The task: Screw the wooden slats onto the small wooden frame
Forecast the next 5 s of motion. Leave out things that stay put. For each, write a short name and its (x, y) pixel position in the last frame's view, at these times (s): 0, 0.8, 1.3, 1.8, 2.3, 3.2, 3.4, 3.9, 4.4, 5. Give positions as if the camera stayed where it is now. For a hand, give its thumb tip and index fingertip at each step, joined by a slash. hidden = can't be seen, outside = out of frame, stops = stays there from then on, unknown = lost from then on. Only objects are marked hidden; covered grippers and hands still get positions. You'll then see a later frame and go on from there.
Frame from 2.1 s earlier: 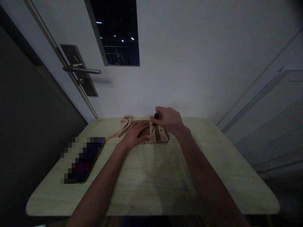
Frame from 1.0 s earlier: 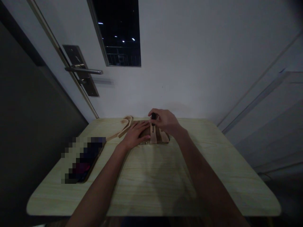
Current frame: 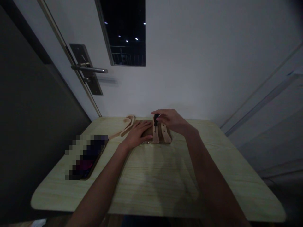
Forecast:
right hand: (158, 118)/(151, 115) (155, 117)/(156, 117) (155, 121)/(156, 121) (155, 117)/(158, 116) (159, 121)/(155, 117) (154, 120)/(155, 120) (156, 120)/(157, 121) (155, 117)/(160, 120) (156, 118)/(159, 118) (154, 118)/(157, 119)

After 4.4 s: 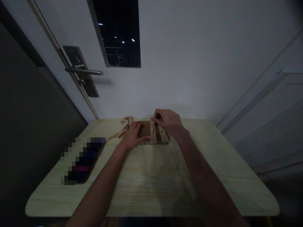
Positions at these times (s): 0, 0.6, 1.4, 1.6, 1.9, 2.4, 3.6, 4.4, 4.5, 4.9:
right hand: (153, 119)/(156, 118) (151, 118)/(154, 120) (155, 118)/(154, 116) (154, 118)/(155, 117) (152, 118)/(158, 122) (152, 119)/(153, 118) (153, 115)/(160, 119) (155, 120)/(146, 116) (157, 120)/(147, 115) (151, 121)/(155, 120)

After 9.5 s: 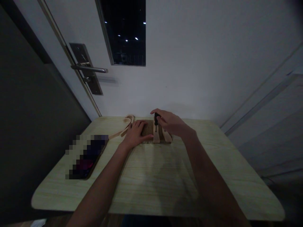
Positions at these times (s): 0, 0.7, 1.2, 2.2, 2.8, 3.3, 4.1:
right hand: (158, 117)/(151, 115) (155, 117)/(155, 115) (159, 117)/(154, 114) (156, 116)/(156, 118) (155, 116)/(159, 120) (155, 121)/(156, 120) (155, 116)/(160, 118)

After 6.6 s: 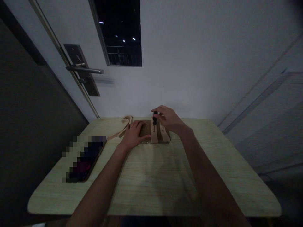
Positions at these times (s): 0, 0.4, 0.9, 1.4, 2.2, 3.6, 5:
right hand: (154, 116)/(150, 114) (151, 119)/(155, 118) (153, 119)/(147, 115) (151, 121)/(152, 117) (159, 119)/(153, 117) (151, 119)/(158, 117) (157, 118)/(150, 116)

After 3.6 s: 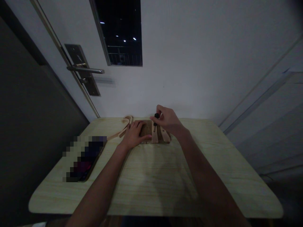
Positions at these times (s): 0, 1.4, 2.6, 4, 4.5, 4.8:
right hand: (151, 119)/(158, 117) (158, 118)/(151, 116) (153, 119)/(150, 114) (152, 117)/(150, 119) (151, 117)/(155, 118) (151, 117)/(155, 117)

